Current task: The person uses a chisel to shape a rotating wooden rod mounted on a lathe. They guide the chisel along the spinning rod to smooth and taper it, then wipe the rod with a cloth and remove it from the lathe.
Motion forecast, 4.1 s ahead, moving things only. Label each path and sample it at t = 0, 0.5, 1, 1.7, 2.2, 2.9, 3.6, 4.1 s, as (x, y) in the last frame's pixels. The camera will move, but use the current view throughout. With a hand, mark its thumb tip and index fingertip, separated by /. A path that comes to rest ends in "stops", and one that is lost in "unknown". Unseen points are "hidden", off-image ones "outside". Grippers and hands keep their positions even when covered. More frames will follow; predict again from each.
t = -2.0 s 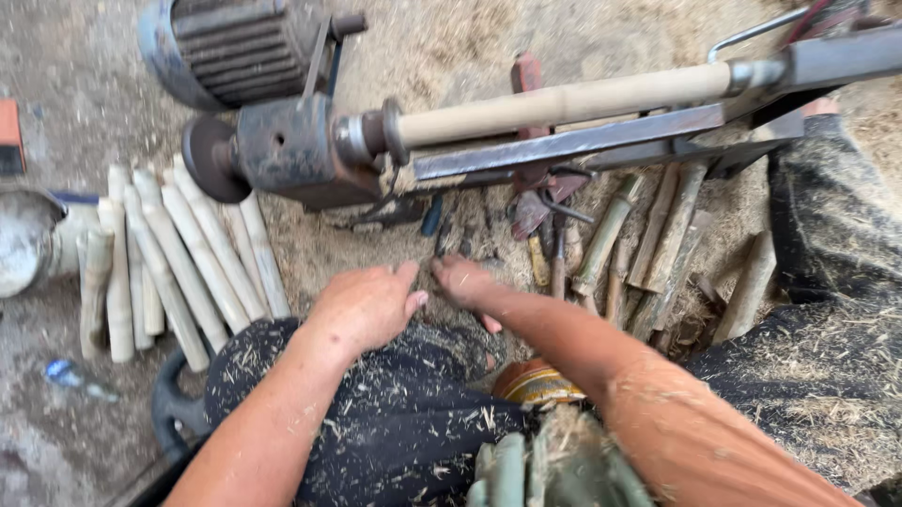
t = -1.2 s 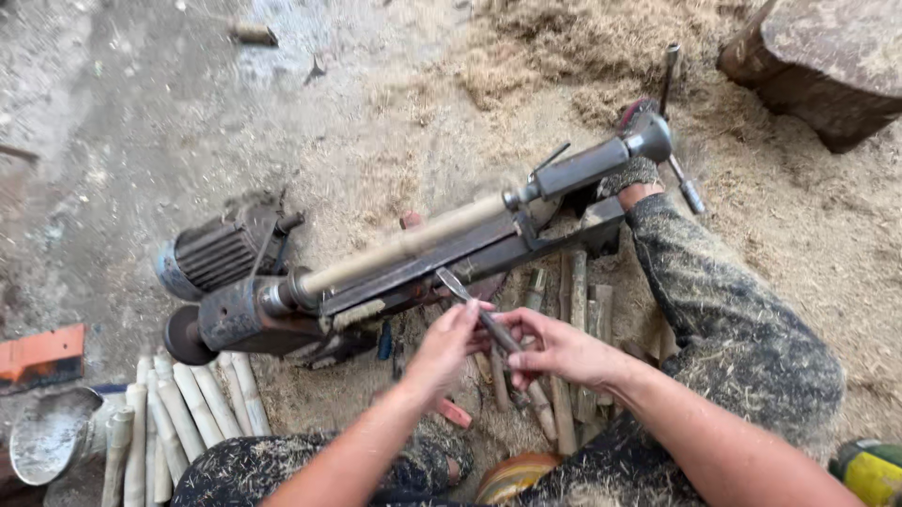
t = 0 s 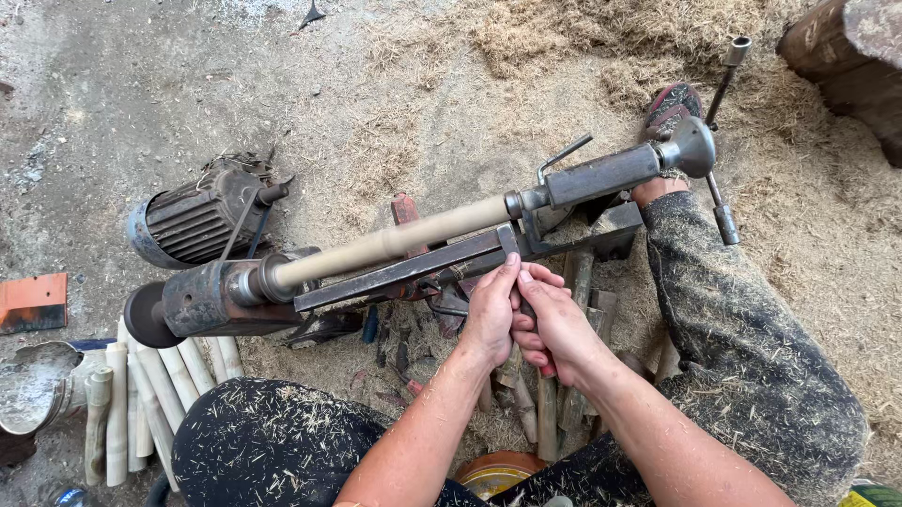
right hand: (523, 274)/(517, 303) (533, 277)/(515, 276) (525, 268)/(506, 271) (531, 268)/(509, 269) (532, 269)/(510, 263) (530, 268)/(508, 262) (531, 272)/(505, 286) (533, 273)/(506, 274)

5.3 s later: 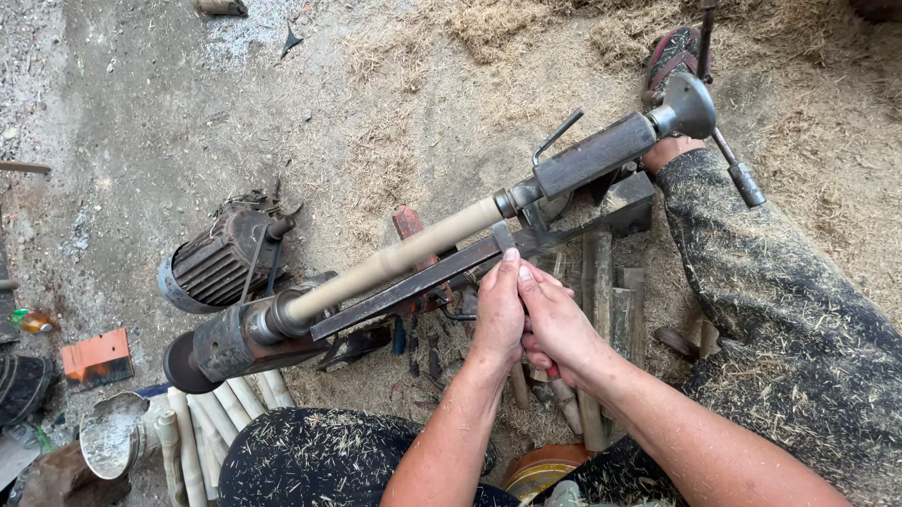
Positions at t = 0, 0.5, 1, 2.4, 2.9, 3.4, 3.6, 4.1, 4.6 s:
right hand: (525, 273)/(502, 267) (525, 272)/(499, 282) (523, 272)/(501, 293) (523, 273)/(500, 289) (524, 271)/(500, 288) (523, 273)/(497, 281) (521, 270)/(499, 292) (522, 271)/(502, 300) (516, 273)/(494, 278)

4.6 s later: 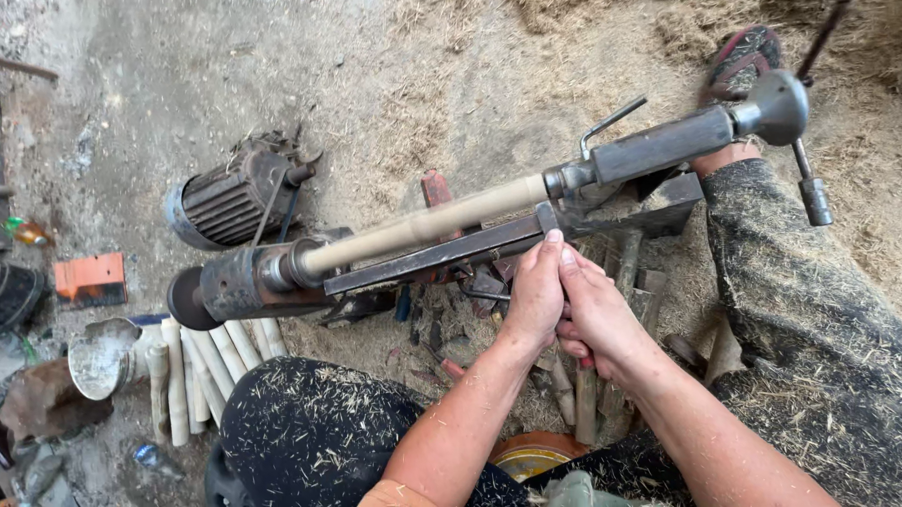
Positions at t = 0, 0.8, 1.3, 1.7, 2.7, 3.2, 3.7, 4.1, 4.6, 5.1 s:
left hand: (549, 232)/(578, 262) (543, 222)/(572, 247) stops

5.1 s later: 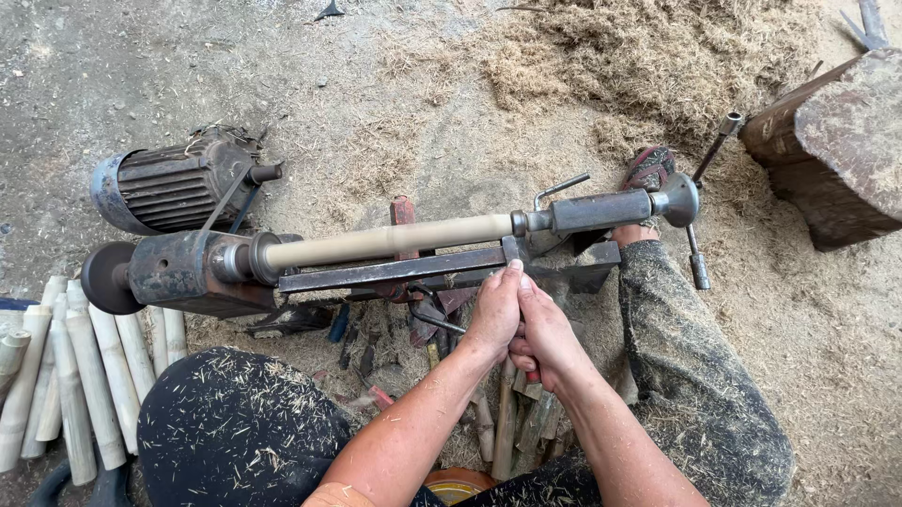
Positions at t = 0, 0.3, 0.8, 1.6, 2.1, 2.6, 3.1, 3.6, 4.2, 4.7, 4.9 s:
flat chisel with red handle: (520, 310) (522, 309) (509, 307) (488, 308) (488, 308) (483, 303) (475, 309) (479, 308) (478, 307) (473, 313) (442, 382)
left hand: (512, 262)/(532, 289) (511, 262)/(532, 288) (510, 261)/(529, 286) (511, 261)/(533, 290) (511, 261)/(533, 290) (511, 258)/(530, 284) (516, 256)/(536, 282) (514, 260)/(533, 285) (516, 259)/(535, 284) (493, 270)/(513, 297) (396, 294)/(397, 313)
right hand: (524, 280)/(503, 288) (525, 282)/(507, 292) (524, 278)/(503, 290) (526, 279)/(501, 291) (528, 279)/(502, 288) (530, 276)/(507, 283) (534, 276)/(508, 272) (532, 280)/(507, 281) (534, 278)/(507, 278) (505, 299)/(483, 293) (469, 322)/(476, 322)

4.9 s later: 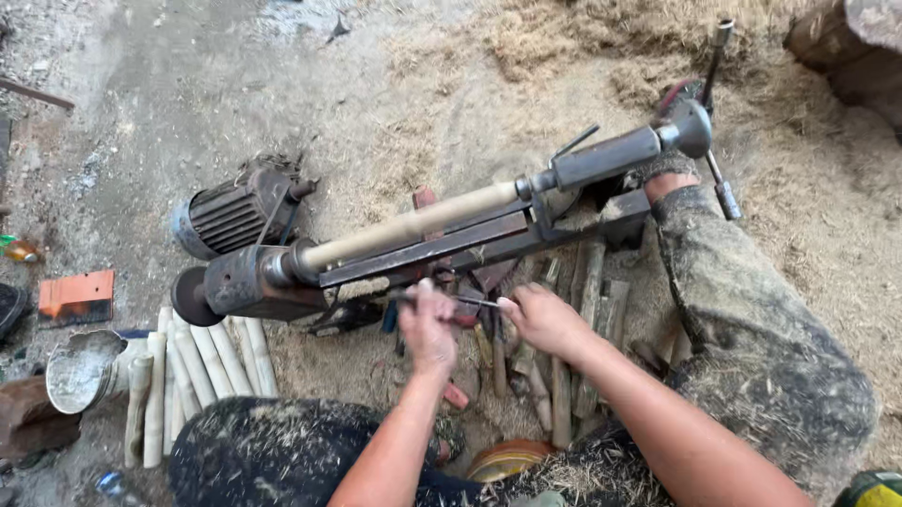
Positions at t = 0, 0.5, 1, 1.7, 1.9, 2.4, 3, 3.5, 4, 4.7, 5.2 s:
flat chisel with red handle: (499, 359) (499, 359) (499, 359) (478, 316) (508, 304) (532, 287) stops
bent metal locking lever: (472, 300) (450, 293) (442, 288) (463, 285) stops
left hand: (422, 280)/(427, 297) (428, 268)/(421, 267) (426, 272)/(420, 276) (432, 290)/(441, 285) (485, 266)/(507, 273) (524, 234)/(542, 252) stops
right hand: (498, 297)/(508, 296) (449, 308)/(474, 310) (461, 302)/(473, 298) (470, 302)/(492, 303) (517, 287)/(509, 322) (543, 250)/(540, 282) (542, 253)/(524, 265) stops

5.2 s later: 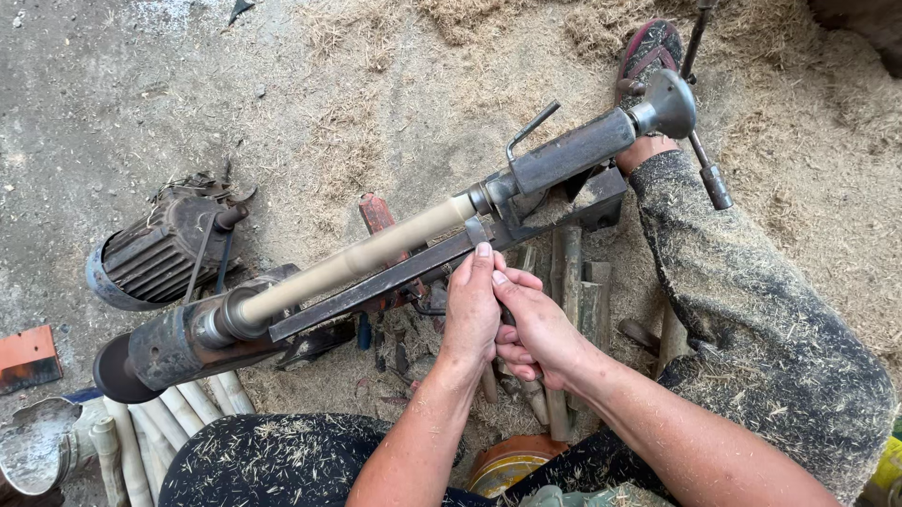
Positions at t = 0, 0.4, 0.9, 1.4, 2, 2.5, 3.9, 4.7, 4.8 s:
right hand: (500, 275)/(485, 282) (500, 275)/(488, 288) (498, 271)/(489, 294) (495, 272)/(479, 298) (494, 272)/(481, 301) (497, 270)/(485, 305) (486, 273)/(476, 288) (483, 271)/(480, 301) (484, 270)/(480, 301)

